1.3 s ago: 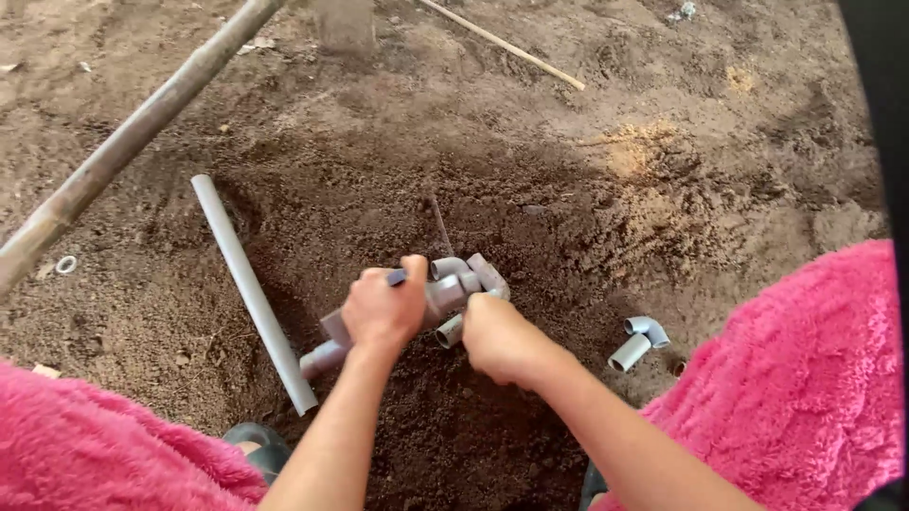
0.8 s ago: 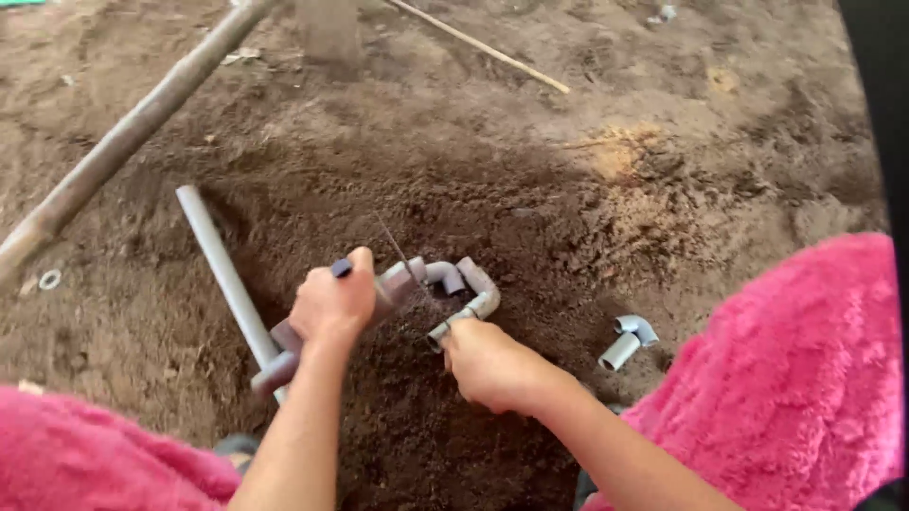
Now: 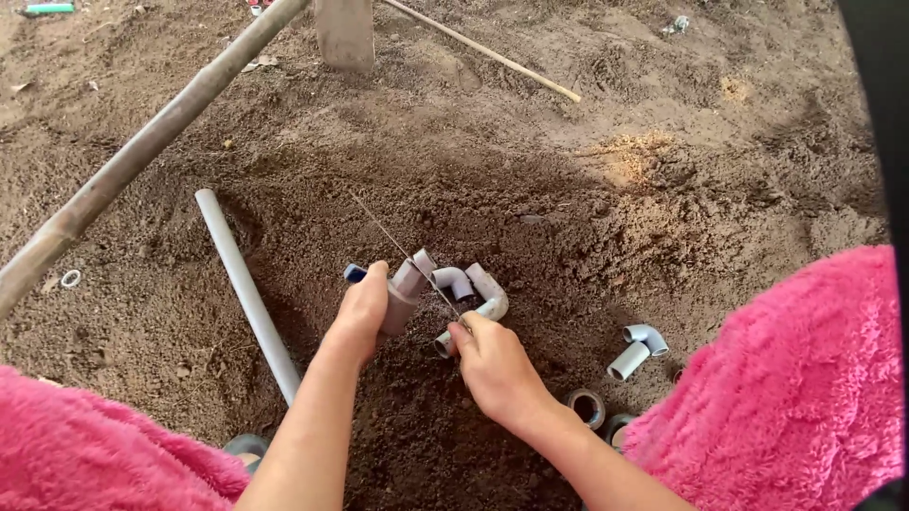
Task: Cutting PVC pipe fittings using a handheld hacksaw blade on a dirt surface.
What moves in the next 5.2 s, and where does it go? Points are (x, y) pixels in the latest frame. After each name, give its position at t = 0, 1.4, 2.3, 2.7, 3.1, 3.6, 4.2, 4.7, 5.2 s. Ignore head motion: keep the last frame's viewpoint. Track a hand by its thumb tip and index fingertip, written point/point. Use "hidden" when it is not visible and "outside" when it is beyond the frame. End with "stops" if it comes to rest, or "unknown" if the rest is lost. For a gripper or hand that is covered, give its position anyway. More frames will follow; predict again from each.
gray PVC valve assembly with blue handle: (389, 301) (406, 321) (407, 323) (409, 316) (376, 303) (318, 293) (329, 312) (359, 320) (370, 276)
hacksaw blade: (428, 278) (482, 263) (481, 275) (483, 265) (488, 262) (417, 286) (421, 302) (440, 297) (422, 242)
left hand: (380, 265)/(398, 294) (435, 268)/(417, 305) (434, 282)/(420, 311) (429, 275)/(422, 304) (386, 245)/(395, 282) (326, 229)/(337, 275) (347, 247)/(352, 297) (381, 256)/(384, 305) (353, 229)/(379, 259)
right hand: (456, 327)/(453, 355) (467, 276)/(473, 327) (457, 282)/(465, 320) (463, 274)/(466, 311) (476, 261)/(455, 307) (458, 358)/(465, 345) (467, 369)/(461, 337) (466, 345)/(470, 332) (453, 323)/(462, 313)

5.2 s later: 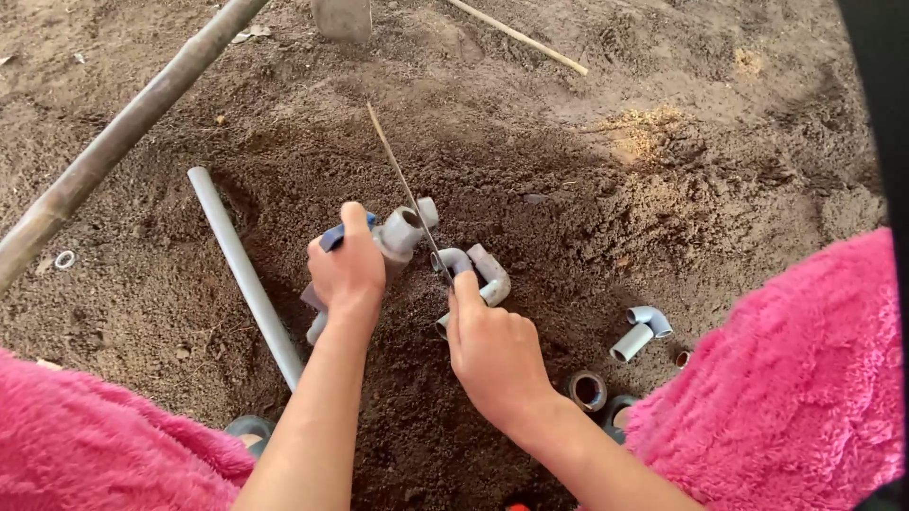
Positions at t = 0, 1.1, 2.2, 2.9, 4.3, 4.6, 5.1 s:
gray PVC valve assembly with blue handle: (369, 260) (351, 261) (352, 296) (314, 298) (344, 308) (371, 308) (370, 312)
hacksaw blade: (423, 224) (446, 224) (432, 268) (413, 296) (430, 292) (448, 277) (446, 274)
left hand: (351, 210)/(378, 242) (334, 210)/(364, 242) (370, 234)/(370, 284) (327, 231)/(337, 280) (371, 247)/(372, 296) (393, 254)/(393, 300) (392, 250)/(388, 297)
right hand: (455, 307)/(464, 297) (462, 309)/(454, 310) (469, 338)/(467, 315) (466, 362)/(461, 332) (456, 335)/(461, 337) (460, 329)/(468, 334) (466, 324)/(474, 321)

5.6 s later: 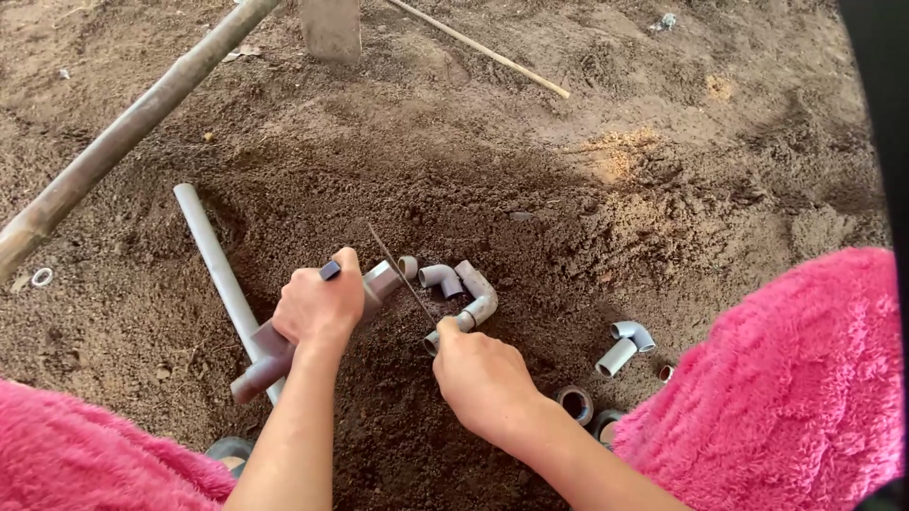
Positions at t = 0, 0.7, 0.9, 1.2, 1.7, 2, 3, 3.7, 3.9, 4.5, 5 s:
gray PVC valve assembly with blue handle: (327, 317) (349, 318) (346, 316) (358, 327) (336, 322) (351, 327) (346, 319) (298, 302) (315, 305) (333, 318) (308, 318)
hacksaw blade: (418, 298) (428, 299) (426, 295) (432, 295) (422, 299) (429, 297) (428, 290) (437, 277) (424, 285) (420, 297) (412, 315)
left hand: (337, 252)/(343, 299) (362, 258)/(371, 305) (365, 261)/(373, 305) (383, 266)/(387, 314) (356, 262)/(358, 307) (378, 269)/(378, 313) (367, 253)/(375, 299) (314, 241)/(326, 284) (331, 243)/(345, 287) (347, 256)/(353, 299) (326, 251)/(329, 299)
right hand: (447, 356)/(457, 353) (450, 349)/(453, 342) (450, 350)/(454, 346) (454, 345)/(460, 338) (446, 354)/(454, 339) (448, 346)/(453, 350) (453, 348)/(457, 344) (455, 335)/(452, 346) (451, 341)/(454, 353) (447, 347)/(452, 341) (448, 383)/(457, 376)

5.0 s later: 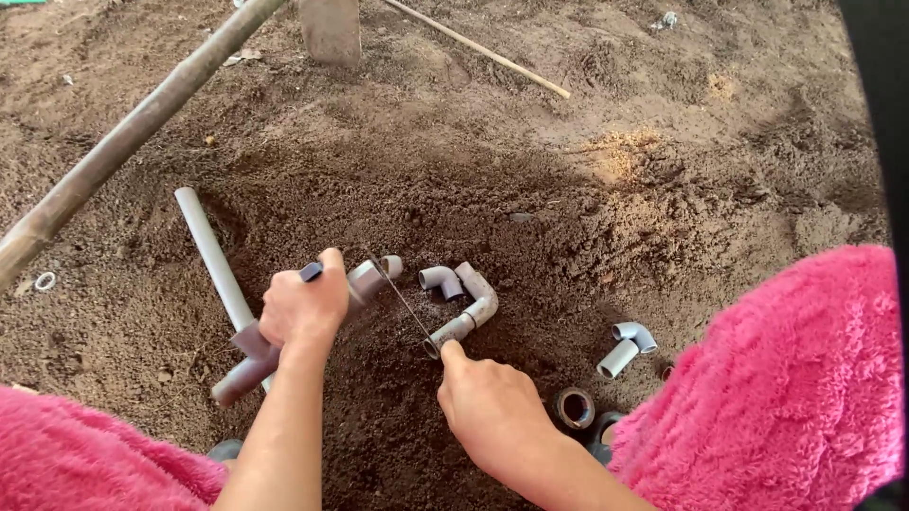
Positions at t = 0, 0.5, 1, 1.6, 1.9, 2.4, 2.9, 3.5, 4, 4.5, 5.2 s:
gray PVC valve assembly with blue handle: (310, 319) (327, 323) (336, 316) (347, 320) (364, 320) (358, 327) (331, 313) (324, 321) (354, 312) (342, 315) (310, 315)
hacksaw blade: (413, 315) (424, 323) (429, 320) (432, 307) (441, 300) (436, 305) (425, 313) (422, 316) (432, 287) (426, 302) (416, 323)
left hand: (327, 253)/(331, 301) (344, 257)/(341, 305) (359, 253)/(363, 302) (364, 261)/(374, 306) (385, 264)/(385, 308) (372, 266)/(382, 312) (340, 251)/(354, 296) (343, 257)/(353, 301) (370, 255)/(384, 297) (360, 256)/(365, 299) (322, 254)/(337, 295)
right hand: (450, 383)/(459, 376) (448, 387)/(455, 382) (455, 384)/(465, 387) (457, 363)/(467, 359) (461, 358)/(468, 346) (459, 351)/(464, 346) (447, 367)/(455, 352) (444, 365)/(446, 375) (453, 335)/(454, 349) (452, 355)/(459, 349) (444, 381)/(453, 379)

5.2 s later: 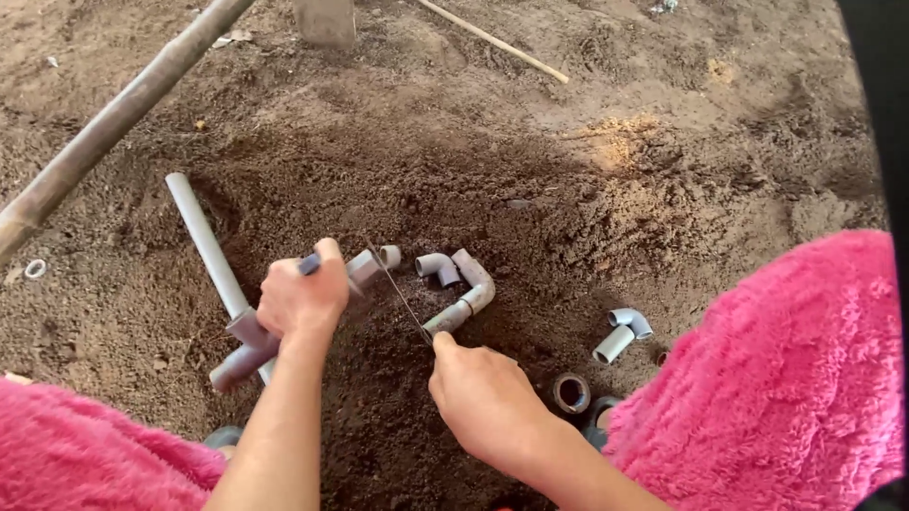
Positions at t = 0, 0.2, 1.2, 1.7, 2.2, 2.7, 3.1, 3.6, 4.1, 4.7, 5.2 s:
gray PVC valve assembly with blue handle: (307, 307) (307, 309) (347, 317) (345, 315) (334, 322) (331, 317) (366, 317) (350, 312) (366, 318) (340, 311) (342, 314)
hacksaw blade: (413, 315) (412, 315) (429, 289) (432, 293) (423, 306) (426, 306) (445, 292) (438, 300) (446, 300) (424, 291) (426, 288)
left hand: (319, 246)/(334, 287) (320, 246)/(332, 291) (378, 258)/(375, 302) (364, 253)/(368, 300) (368, 265)/(359, 308) (362, 261)/(356, 300) (389, 269)/(370, 306) (378, 262)/(361, 302) (400, 272)/(386, 309) (364, 252)/(362, 296) (364, 256)/(363, 299)
right hand: (440, 373)/(450, 371) (438, 375)/(447, 375) (451, 346)/(455, 365) (452, 357)/(462, 362) (453, 365)/(457, 383) (451, 361)/(457, 384) (454, 358)/(456, 365) (450, 356)/(455, 372) (455, 342)/(463, 351) (445, 350)/(458, 365) (447, 338)/(454, 360)

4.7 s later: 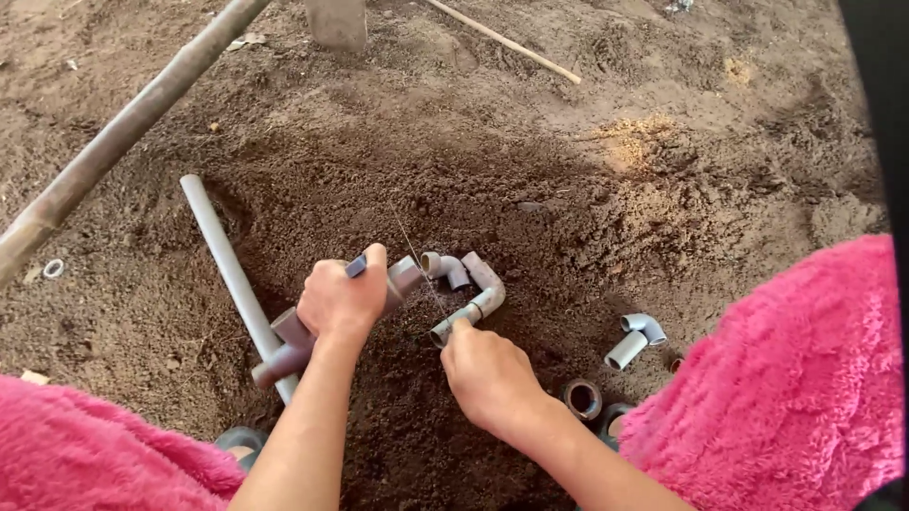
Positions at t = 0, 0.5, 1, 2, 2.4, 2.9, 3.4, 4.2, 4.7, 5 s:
gray PVC valve assembly with blue handle: (348, 308) (350, 312) (340, 299) (327, 296) (316, 306) (348, 310) (338, 314) (340, 314) (337, 319) (352, 316)
hacksaw blade: (432, 288) (434, 285) (418, 294) (424, 321) (420, 323) (432, 311) (424, 315) (423, 307) (424, 316) (433, 306)
left hand: (372, 249)/(370, 293) (372, 253)/(371, 296) (340, 247)/(351, 281) (335, 236)/(353, 275) (327, 245)/(340, 283) (359, 252)/(373, 291) (351, 255)/(363, 298) (350, 256)/(365, 296) (355, 260)/(364, 305) (375, 260)/(380, 306)
right hand: (453, 348)/(466, 363) (455, 336)/(462, 357) (449, 348)/(455, 357) (445, 360)/(457, 369) (447, 365)/(458, 375) (451, 360)/(461, 374) (449, 363)/(459, 377) (449, 360)/(461, 374) (451, 369)/(465, 384) (456, 363)/(468, 380)

